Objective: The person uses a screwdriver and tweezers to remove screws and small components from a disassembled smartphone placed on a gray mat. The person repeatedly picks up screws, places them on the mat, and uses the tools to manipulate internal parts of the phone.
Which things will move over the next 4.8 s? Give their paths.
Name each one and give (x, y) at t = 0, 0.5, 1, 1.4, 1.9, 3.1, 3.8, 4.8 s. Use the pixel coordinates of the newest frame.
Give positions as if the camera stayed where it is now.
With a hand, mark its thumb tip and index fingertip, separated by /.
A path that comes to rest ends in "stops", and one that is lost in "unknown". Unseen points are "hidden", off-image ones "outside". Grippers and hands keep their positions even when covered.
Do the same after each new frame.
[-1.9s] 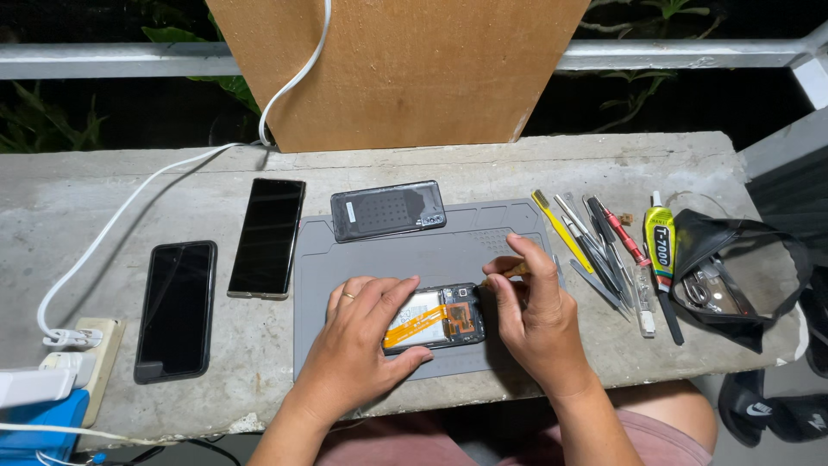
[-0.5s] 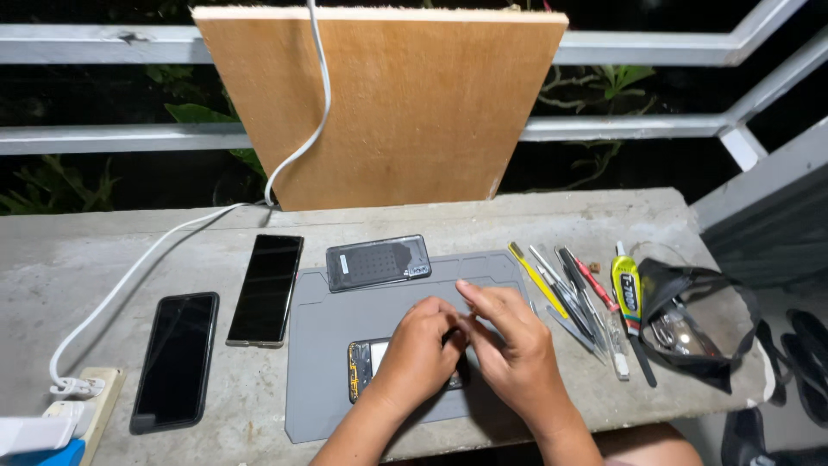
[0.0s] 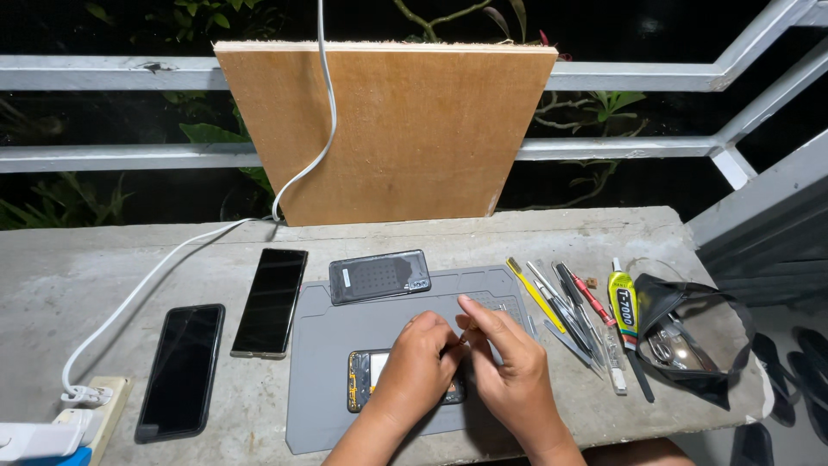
gold precision screwdriver: (466, 333) (468, 326) (478, 323) (503, 317) (527, 319) (541, 324) (540, 325) (511, 355)
left hand: (459, 344)/(455, 354) (452, 348)/(452, 353) (447, 351)/(460, 340) (438, 349)/(456, 340) (452, 349)/(448, 360) (451, 329)/(441, 338) (460, 283)/(472, 271) (431, 401)/(417, 341)
right hand: (473, 336)/(460, 301) (460, 341)/(465, 305) (458, 340)/(462, 327) (478, 331)/(484, 318) (494, 329)/(502, 315) (511, 329)/(518, 317) (512, 334)/(519, 321) (488, 373)/(560, 330)

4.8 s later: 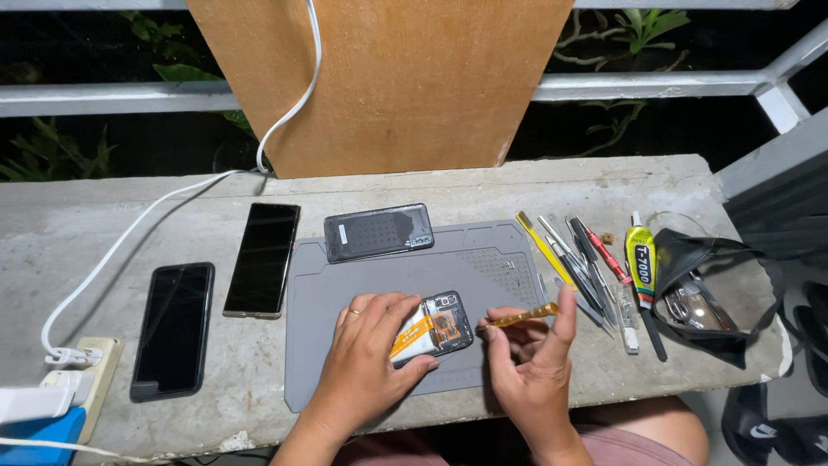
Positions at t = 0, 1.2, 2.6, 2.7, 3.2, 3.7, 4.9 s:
gold precision screwdriver: (520, 317) (483, 320) (487, 313) (490, 311) (494, 315) (488, 314) (534, 299)
left hand: (434, 362)/(419, 302) (434, 364)/(419, 304) (470, 334)/(483, 313) (471, 330)/(478, 325) (466, 351)/(465, 318) (470, 344)/(464, 309) (469, 325)/(471, 331)
right hand: (494, 335)/(576, 291) (482, 330)/(487, 307) (485, 323)/(482, 289) (487, 323)/(496, 274) (478, 328)/(476, 304) (469, 328)/(470, 313) (499, 316)/(512, 289)

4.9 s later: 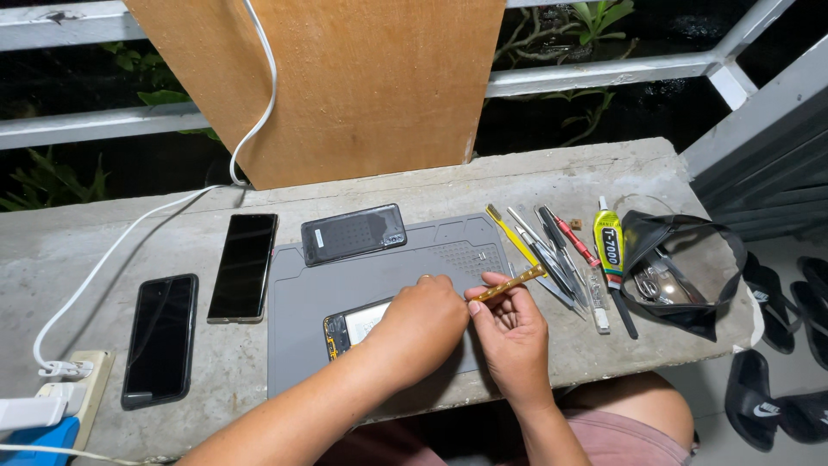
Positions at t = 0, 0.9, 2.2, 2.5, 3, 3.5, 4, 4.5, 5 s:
gold precision screwdriver: (506, 286) (499, 290) (484, 309) (484, 307) (449, 331) (450, 310) (451, 319) (461, 312) (464, 309)
left hand: (448, 317)/(451, 323) (436, 232)/(434, 236) (416, 334)/(420, 298) (415, 336)/(422, 300) (417, 335)/(422, 301) (423, 338)/(429, 306) (441, 334)/(443, 331) (449, 337)/(455, 316) (445, 340)/(445, 324)
right hand: (473, 305)/(485, 278) (477, 303)/(483, 282) (458, 332)/(511, 277) (459, 331)/(512, 277) (444, 346)/(458, 322) (453, 325)/(447, 305) (450, 328)/(448, 302) (455, 326)/(462, 288) (448, 329)/(454, 323)

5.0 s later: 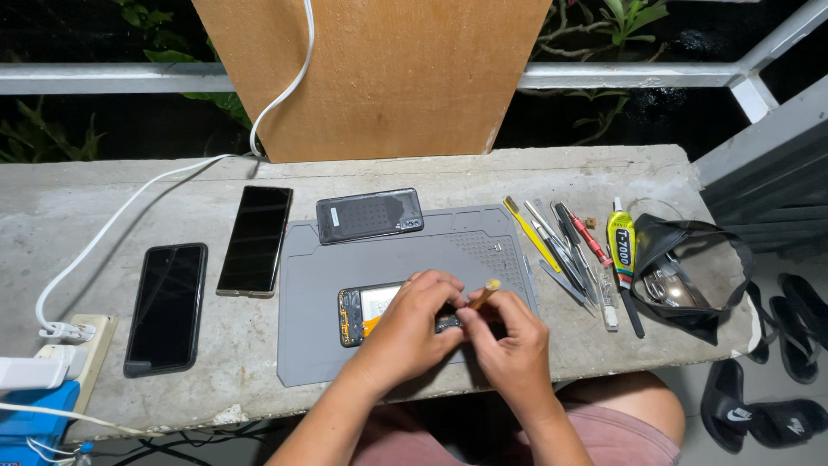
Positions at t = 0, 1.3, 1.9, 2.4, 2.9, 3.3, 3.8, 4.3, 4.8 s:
gold precision screwdriver: (480, 296) (528, 288) (526, 289) (525, 289) (511, 288) (515, 294) (476, 299) (467, 307) (436, 308)
left hand: (456, 326)/(458, 310) (468, 319)/(465, 321) (451, 315)/(450, 317) (451, 222)/(448, 225) (451, 215)/(455, 219) (393, 320)/(390, 284) (393, 334)/(391, 289) stops
right hand: (462, 315)/(470, 309) (500, 299)/(507, 284) (501, 298)/(507, 283) (499, 299)/(505, 284) (493, 301)/(497, 285) (492, 310)/(552, 265) (455, 317)/(503, 269) (451, 323)/(490, 281) (448, 319)/(451, 296)

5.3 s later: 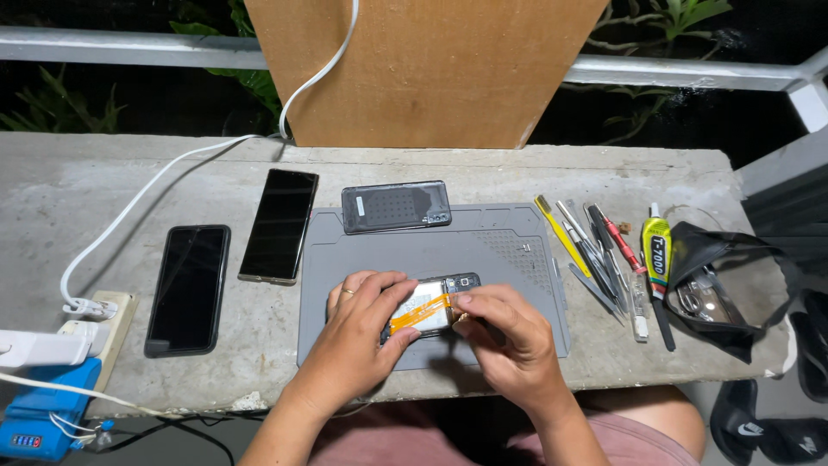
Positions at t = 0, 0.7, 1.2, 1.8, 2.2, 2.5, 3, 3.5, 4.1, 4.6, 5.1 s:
gold precision screwdriver: (462, 315) (480, 322) (478, 317) (481, 318) (486, 319) (490, 322) (511, 304) (515, 309) (523, 306) (526, 305) (530, 305)
left hand: (418, 333)/(415, 286) (460, 334)/(463, 321) (443, 339)/(447, 316) (447, 336)/(453, 310) (452, 337)/(454, 308) (456, 341)/(453, 310) (452, 340)/(453, 324) (452, 326)/(447, 334) (451, 326)/(453, 329) (449, 318)/(447, 314) (488, 206)/(486, 209)
right hand: (465, 325)/(458, 303) (470, 337)/(471, 308) (457, 328)/(456, 311) (461, 330)/(460, 317) (457, 330)/(464, 310) (462, 331)/(470, 307) (487, 321)/(499, 292) (490, 324)/(502, 294) (495, 322)/(508, 292) stops

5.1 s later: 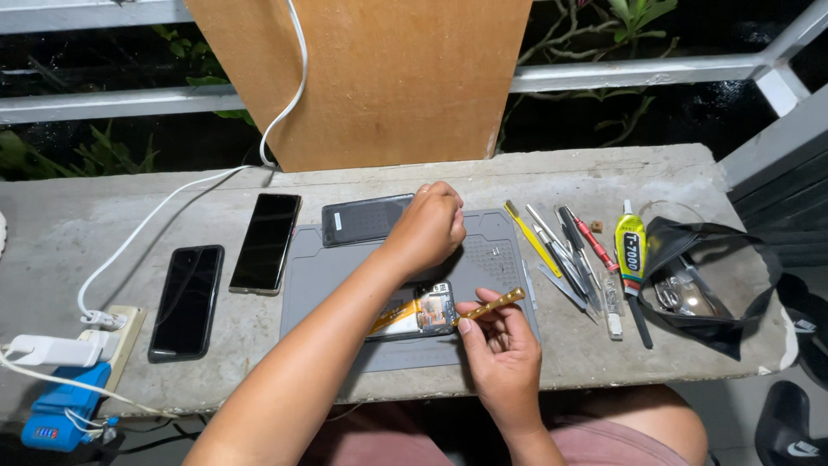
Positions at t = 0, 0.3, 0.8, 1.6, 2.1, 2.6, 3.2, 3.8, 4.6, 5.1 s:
gold precision screwdriver: (492, 307) (490, 307) (490, 305) (492, 305) (494, 307) (493, 307) (492, 306) (489, 307) (485, 299) (460, 296)
left hand: (456, 217)/(456, 220) (453, 217)/(459, 227) (439, 218)/(442, 225) (429, 256)/(425, 253) (424, 327)/(428, 318) (422, 324)/(416, 327) (433, 291)/(420, 293) (462, 215)/(453, 220) (417, 285)/(414, 285) (413, 335)/(404, 277)
right hand: (464, 324)/(477, 294) (463, 325)/(476, 294) (462, 321)/(475, 293) (464, 320)/(478, 292) (467, 322)/(482, 293) (466, 323)/(481, 294) (465, 322)/(478, 294) (464, 321)/(477, 293) (462, 317)/(476, 288) (441, 312)/(494, 264)

